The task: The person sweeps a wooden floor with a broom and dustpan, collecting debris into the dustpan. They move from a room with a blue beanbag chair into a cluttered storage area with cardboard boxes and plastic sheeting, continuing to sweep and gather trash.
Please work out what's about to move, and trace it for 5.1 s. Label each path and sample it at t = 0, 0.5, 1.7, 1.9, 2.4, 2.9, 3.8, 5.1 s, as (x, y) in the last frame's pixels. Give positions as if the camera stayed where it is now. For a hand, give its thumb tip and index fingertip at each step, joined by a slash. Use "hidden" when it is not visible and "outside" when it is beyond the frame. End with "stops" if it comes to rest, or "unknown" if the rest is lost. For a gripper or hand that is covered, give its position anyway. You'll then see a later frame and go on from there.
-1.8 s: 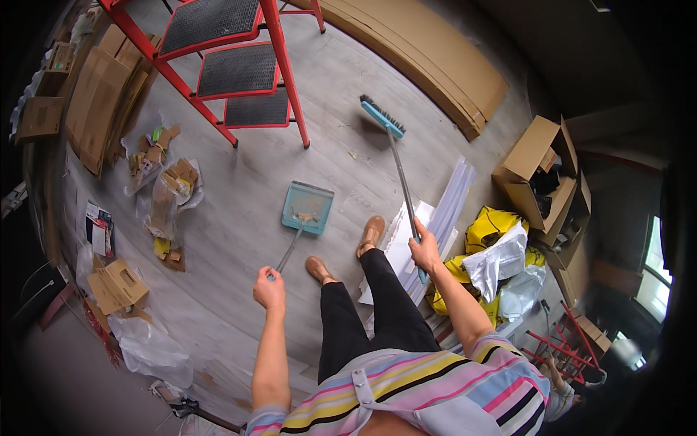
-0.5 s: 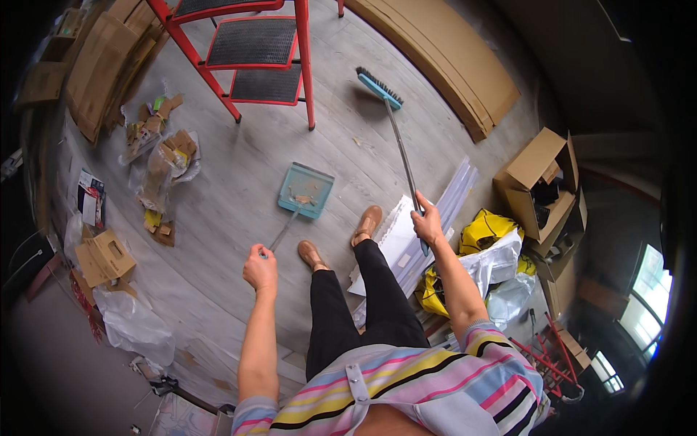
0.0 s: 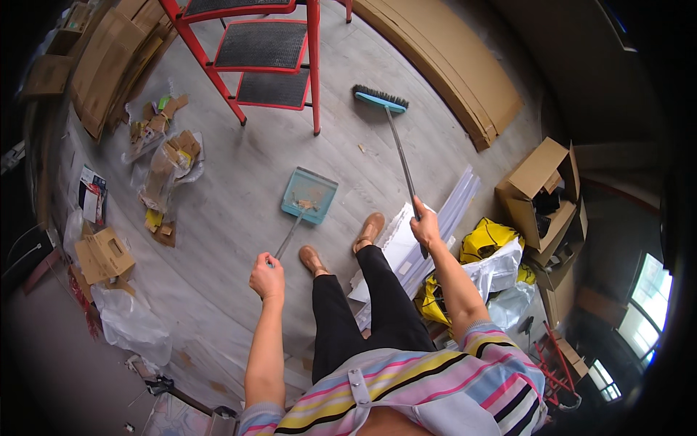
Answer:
blue broom with gray handle: (401, 155) (403, 114) (408, 189) (434, 186) (338, 246) (379, 246) (291, 183) (316, 256)
blue long-handled dustpan: (308, 196) (310, 194) (318, 202) (316, 209) (290, 235) (277, 241) (247, 249) (222, 279)
left hand: (269, 258)/(266, 256) (268, 257)/(265, 255) (273, 256)/(267, 257) (277, 258)/(267, 257) (258, 268)/(253, 264) (255, 274)/(251, 273) (237, 305)/(232, 301) (225, 324)/(221, 321)
right hand: (416, 217)/(415, 196) (402, 162)/(407, 145) (447, 263)/(442, 241) (423, 238)/(431, 223) (346, 303)/(350, 281) (364, 294)/(380, 277) (315, 235)/(314, 215) (335, 314)/(339, 294)

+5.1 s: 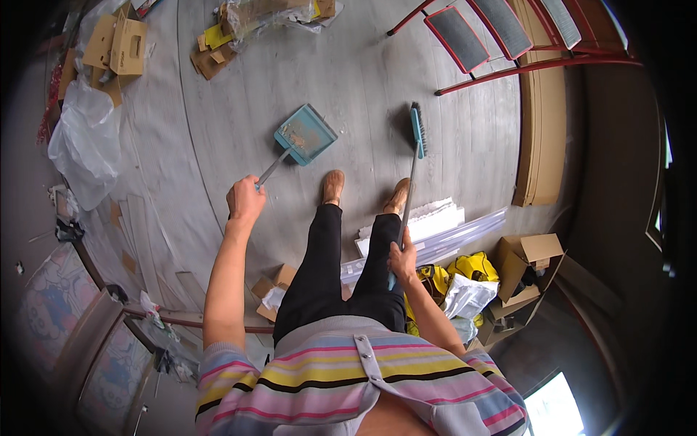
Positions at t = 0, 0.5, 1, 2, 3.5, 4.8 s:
blue broom with gray handle: (412, 183) (348, 207) (356, 162) (379, 221) (262, 222) (563, 174)
blue long-handled dustpan: (305, 135) (288, 144) (283, 153) (240, 207) (220, 231) (577, 206)
left hand: (261, 189)/(256, 182) (250, 200)/(246, 193) (243, 210)/(239, 203) (196, 272)/(191, 267) (205, 270)/(201, 265) (565, 174)/(566, 166)
right hand: (393, 247)/(403, 231) (381, 287)/(382, 264) (384, 238)/(384, 213) (362, 267)/(376, 251) (282, 271)/(281, 250) (547, 273)/(544, 255)

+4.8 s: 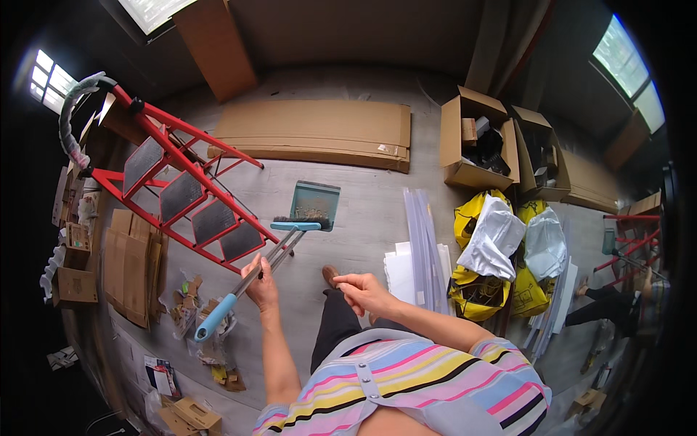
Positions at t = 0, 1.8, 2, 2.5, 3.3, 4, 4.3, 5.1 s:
blue broom with gray handle: (267, 258) (232, 64) (234, 61) (242, 66) (227, 57) (209, 67) (208, 75) (215, 80)
blue long-handled dustpan: (314, 205) (265, 54) (262, 51) (256, 59) (249, 51) (238, 56) (234, 64) (237, 63)
left hand: (264, 260)/(260, 256) (222, 59)/(224, 66) (211, 59)/(213, 66) (201, 67)/(202, 72) (200, 55)/(203, 60) (194, 66)/(198, 72) (196, 73)/(198, 80) (206, 81)/(209, 85)
right hand: (344, 286)/(335, 281) outside outside outside outside outside outside outside

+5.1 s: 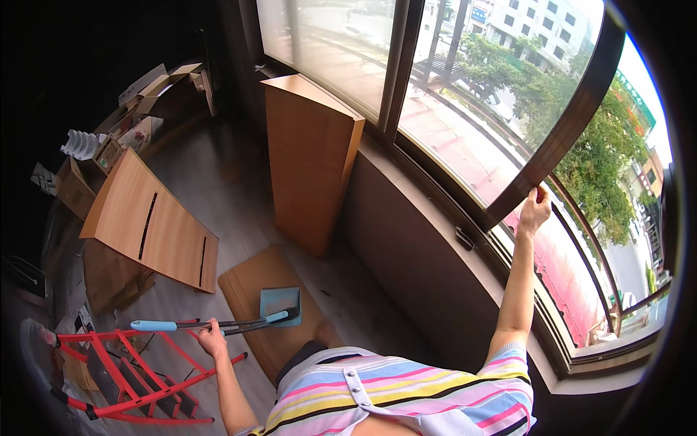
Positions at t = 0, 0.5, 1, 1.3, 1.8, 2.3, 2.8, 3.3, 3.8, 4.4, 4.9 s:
blue broom with gray handle: (227, 324) (226, 329) (226, 326) (226, 323) (224, 325) (229, 322) (242, 320) (247, 317) (274, 312) (289, 302) (246, 307)
blue long-handled dustpan: (280, 305) (267, 313) (262, 310) (268, 304) (271, 303) (269, 311) (299, 311) (309, 311) (308, 312) (328, 301) (305, 304)
sliding glass window pane: (495, 93) (463, 65) (423, 60) (370, 52) (357, 43) (357, 43) (357, 43) (357, 43) (357, 43) (357, 43) hidden
sliding mesh window screen: hidden hidden hidden (376, 55) (375, 60) (476, 106) (540, 181) (548, 211) (578, 216) (580, 243) (545, 240)
left hand: (212, 320)/(215, 325) (214, 325)/(215, 329) (214, 322)/(213, 325) (215, 319)/(216, 323) (214, 324)/(215, 326) (218, 316)/(217, 319) (225, 310)/(227, 318) (230, 306)/(232, 314) (232, 290)/(231, 296) (244, 282)/(241, 286) (240, 300)/(241, 306)
right hand: (535, 187)/(537, 186) (476, 141)/(484, 130) (439, 116)/(448, 103) (418, 99)/(425, 91) (418, 97)/(422, 95) (505, 172)/(509, 169) (589, 295)/(592, 289) (602, 342)/(611, 341) (603, 341)/(614, 327) (611, 363)/(618, 355) (604, 361)/(613, 350)

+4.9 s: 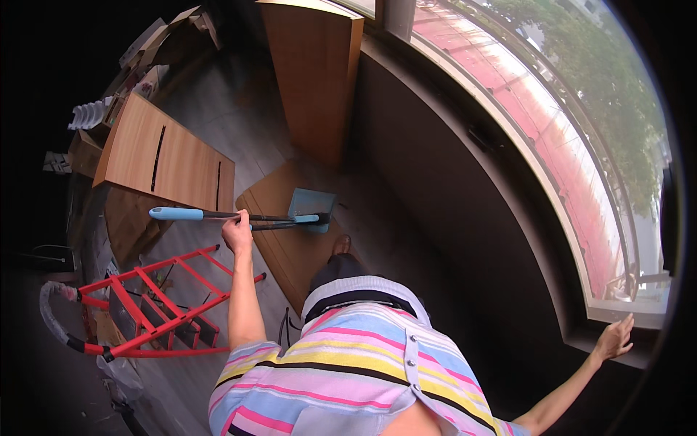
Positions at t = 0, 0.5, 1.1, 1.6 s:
blue broom with gray handle: (251, 217) (247, 267) (307, 276) (393, 327)
blue long-handled dustpan: (311, 209) (295, 249) (339, 251) (363, 282)
left hand: (244, 209)/(246, 217) (253, 265)/(246, 262) (306, 282)/(305, 271) (306, 272)/(302, 269)
right hand: (621, 323)/(631, 313) (371, 247)/(361, 246) (288, 285)/(280, 293) (386, 350)/(384, 346)

